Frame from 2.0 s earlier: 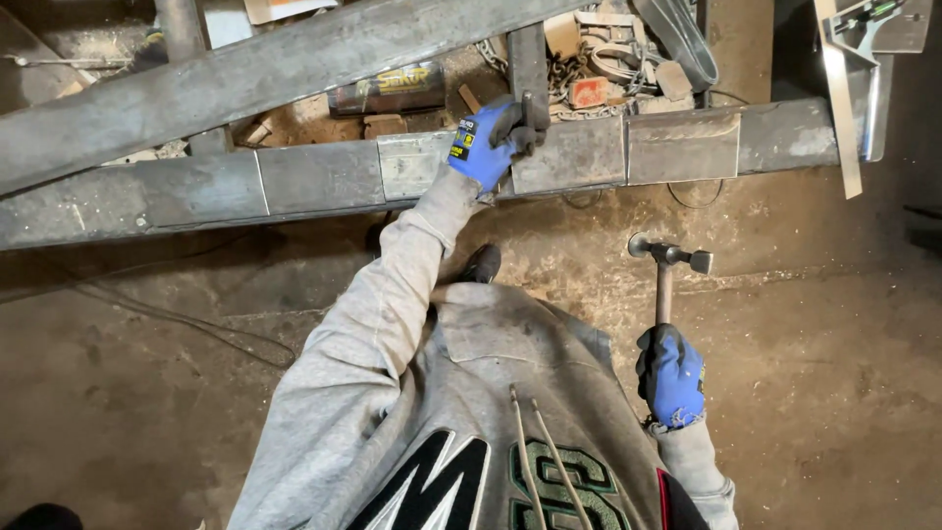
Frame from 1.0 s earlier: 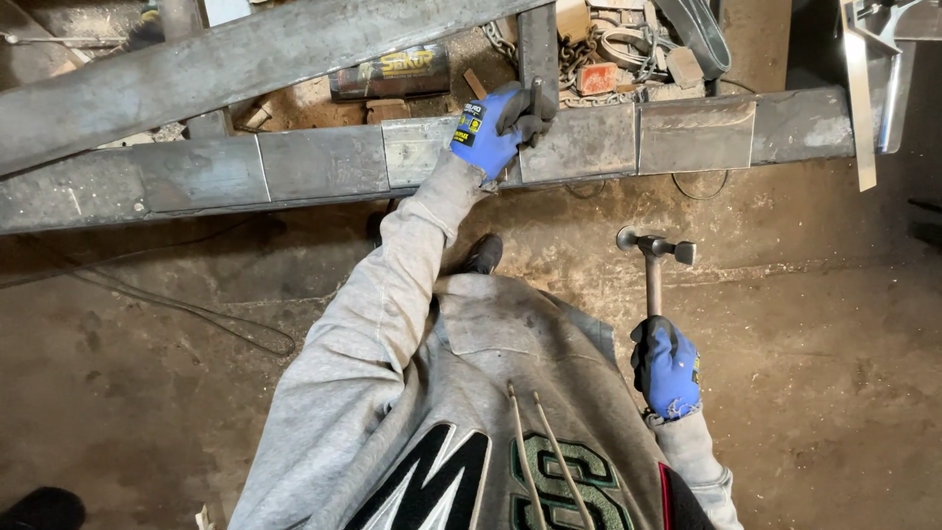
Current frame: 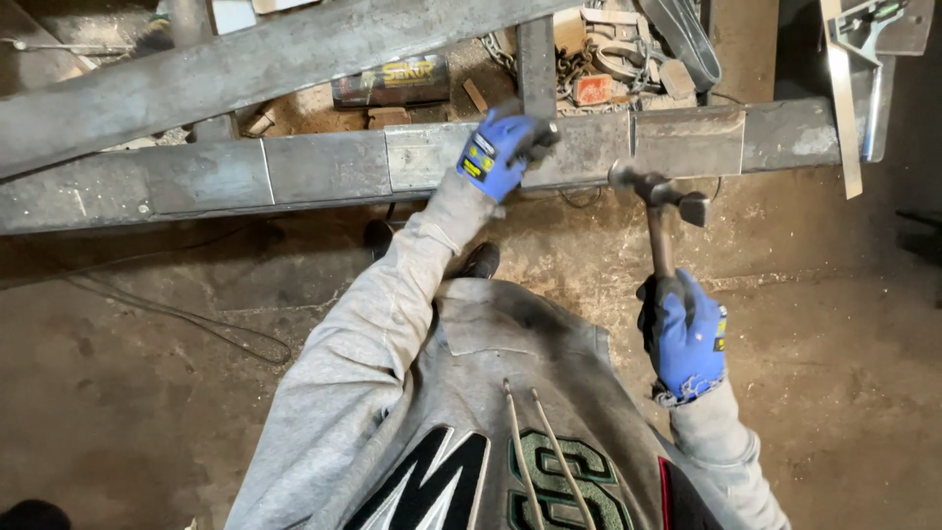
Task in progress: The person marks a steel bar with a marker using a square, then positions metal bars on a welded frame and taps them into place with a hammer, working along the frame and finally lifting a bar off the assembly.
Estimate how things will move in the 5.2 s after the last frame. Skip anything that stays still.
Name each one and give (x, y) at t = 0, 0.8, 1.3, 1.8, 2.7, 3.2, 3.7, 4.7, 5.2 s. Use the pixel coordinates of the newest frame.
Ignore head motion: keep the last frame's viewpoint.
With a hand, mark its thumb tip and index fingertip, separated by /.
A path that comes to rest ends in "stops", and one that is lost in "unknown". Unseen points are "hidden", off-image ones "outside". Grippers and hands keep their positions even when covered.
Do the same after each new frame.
hammer with wooden handle: (659, 233) (904, 153) (679, 288) (664, 291) (660, 289) (656, 291) (665, 273) (817, 183) (756, 231)
steel center punch: (548, 132) (542, 136) (536, 103) (594, 124) (593, 120) (590, 120) (598, 133) (604, 139) (589, 121)
left hand: (527, 157)/(544, 133) (518, 157)/(533, 122) (536, 123)/(547, 95) (595, 136)/(604, 125) (592, 135)/(601, 116) (594, 137)/(599, 119) (577, 148)/(597, 119) (567, 158)/(595, 124) (576, 135)/(588, 120)
right hand: (666, 283)/(645, 296) (817, 247)/(788, 282) (677, 333)/(650, 349) (664, 337)/(637, 352) (662, 335)/(637, 349) (658, 339)/(634, 350) (662, 319)/(643, 326) (751, 251)/(742, 261) (757, 295)/(726, 308)

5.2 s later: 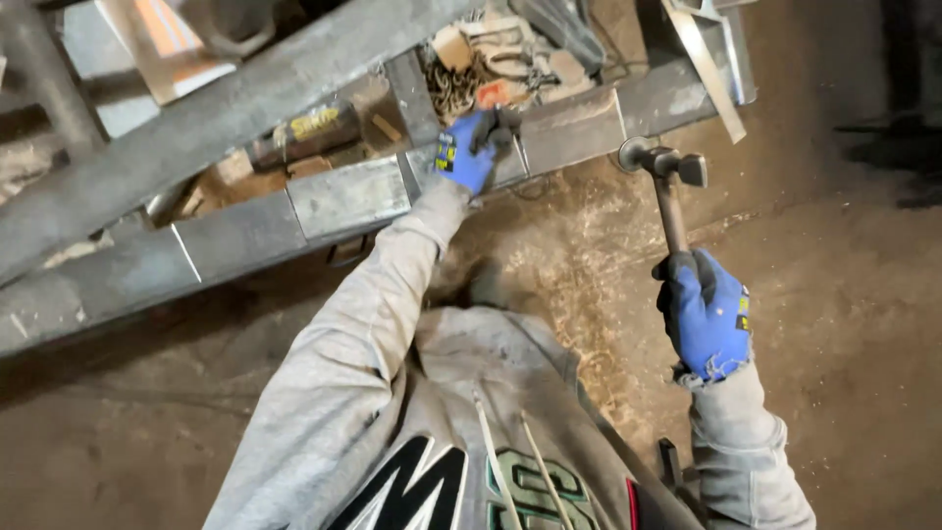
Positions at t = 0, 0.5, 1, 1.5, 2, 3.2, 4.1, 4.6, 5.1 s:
hammer with wooden handle: (668, 202) (649, 187) (605, 169) (594, 162) (587, 155) (590, 155) (612, 177) stops
steel center punch: (503, 130) (523, 128) (491, 130) (501, 134) (499, 129) (496, 108) (519, 117) stops
left hand: (495, 145)/(502, 129) (528, 137)/(530, 124) (496, 141)/(495, 120) (498, 149)/(503, 124) (508, 137)/(509, 123) (502, 121)/(502, 112) (529, 127)/(520, 134) (523, 132)/(521, 126) (523, 133)/(522, 126)
right hand: (682, 264)/(661, 282) (671, 235)/(659, 254) (627, 205)/(629, 215) (613, 200)/(625, 208) (607, 196)/(619, 204) (608, 195)/(621, 198) (625, 209)/(631, 214) stops

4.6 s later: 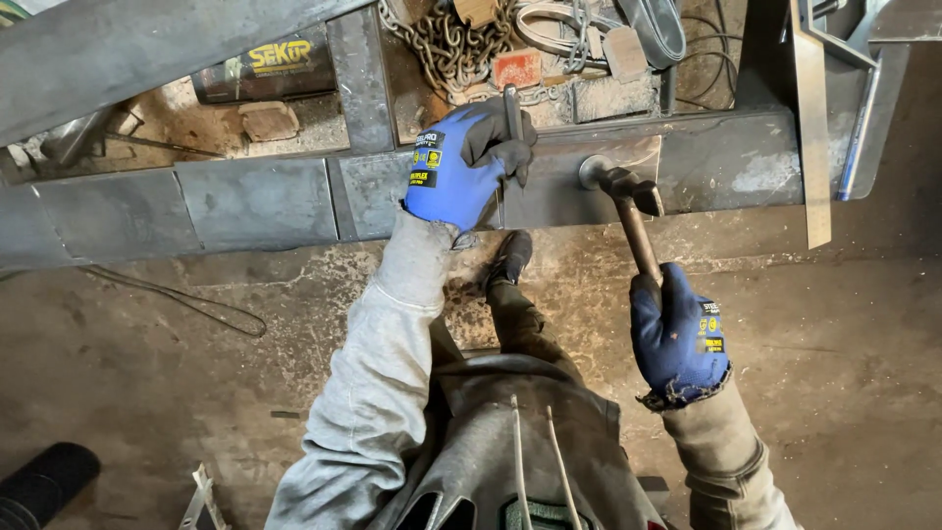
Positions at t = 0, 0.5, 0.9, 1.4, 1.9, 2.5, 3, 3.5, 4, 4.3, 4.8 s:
hammer with wooden handle: (634, 228) (638, 223) (641, 220) (642, 214) (642, 216) (641, 213) (654, 301) (564, 302) (681, 327) (650, 335) (640, 338)
steel center punch: (514, 128) (515, 128) (520, 132) (518, 127) (519, 126) (557, 200) (530, 162) (467, 142) (392, 117) (490, 130) (555, 135)
left hand: (519, 151)/(521, 135) (519, 154)/(522, 136) (519, 162)/(514, 124) (521, 161)/(517, 121) (521, 160)/(519, 117) (513, 217)/(537, 166) (499, 188)/(513, 141) (497, 188)/(513, 140) (403, 132)/(413, 112) (493, 153)/(504, 125) (557, 159)/(557, 124)
right hand: (641, 277)/(651, 278) (644, 274)/(654, 283) (645, 272)/(653, 276) (643, 268)/(656, 267) (643, 269)/(656, 267) (643, 266)/(653, 271) (658, 384)/(656, 374) (623, 390)/(649, 375) (680, 394)/(687, 394) (655, 392)/(657, 397) (640, 385)/(641, 396)

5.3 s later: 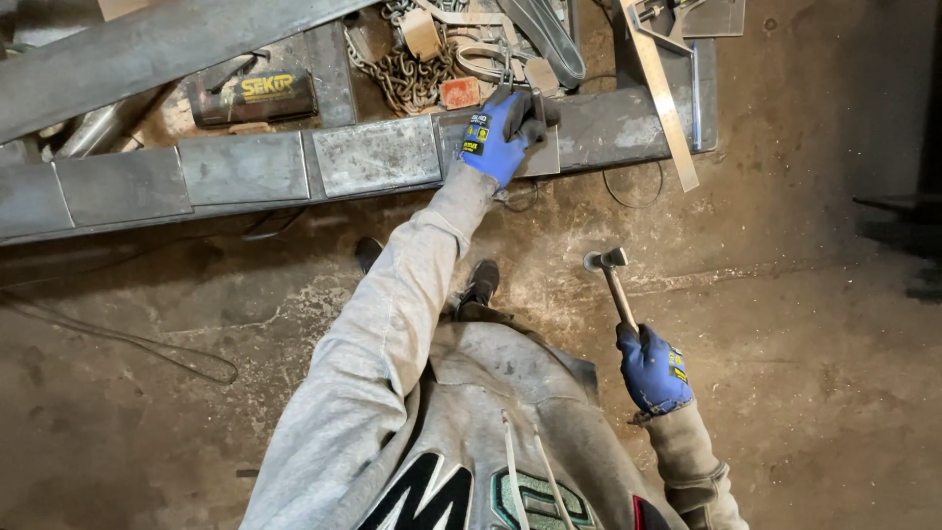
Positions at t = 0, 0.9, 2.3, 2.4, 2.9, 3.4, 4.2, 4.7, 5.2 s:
hammer with wooden handle: (618, 290) (614, 291) (653, 201) (647, 191) (728, 147) (701, 159) (703, 217) (524, 74) (422, 49)
steel center punch: (539, 110) (540, 112) (560, 130) (560, 131) (562, 130) (559, 126) (512, 95) (236, 94) (263, 118)
left hand: (537, 129)/(523, 94) (533, 132)/(523, 91) (534, 157)/(551, 116) (535, 158)/(550, 117) (536, 157)/(550, 117) (531, 154)/(551, 111) (512, 120)/(513, 88) (247, 116)/(226, 90) (251, 152)/(248, 111)
right hand: (623, 327)/(626, 344) (623, 329)/(625, 342) (666, 255)/(669, 271) (654, 245)/(662, 257) (732, 230)/(723, 225) (710, 221)/(703, 250) (701, 271)/(693, 290) (535, 130)/(572, 117) (444, 77)/(423, 44)

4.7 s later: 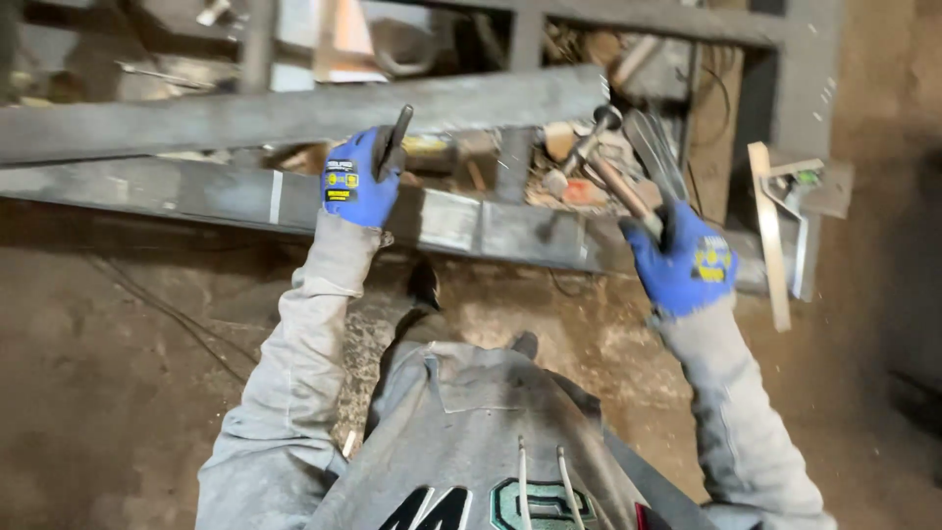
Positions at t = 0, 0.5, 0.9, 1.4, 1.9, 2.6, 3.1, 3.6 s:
hammer with wooden handle: (614, 181) (530, 138) (525, 122) (548, 109) stops
steel center punch: (397, 135) (388, 154) (380, 148) (385, 140) stops
small rectangular steel plate: (228, 193) (228, 193) (228, 193) (228, 193) (224, 218) (193, 204) (330, 213) (339, 214)
left hand: (402, 153)/(395, 131) (370, 176)/(382, 146) (366, 157)/(368, 130) (297, 243)/(279, 183) (290, 265)/(286, 196) (330, 263)/(314, 176) (377, 276)/(387, 210) (375, 275)/(384, 209)
right hand: (624, 226)/(654, 224) (552, 166)/(545, 139) (553, 155)/(534, 107) (440, 248)/(448, 168) (362, 264)/(352, 188) (379, 258)/(373, 223) (528, 293)/(545, 269) (547, 306)/(568, 281)

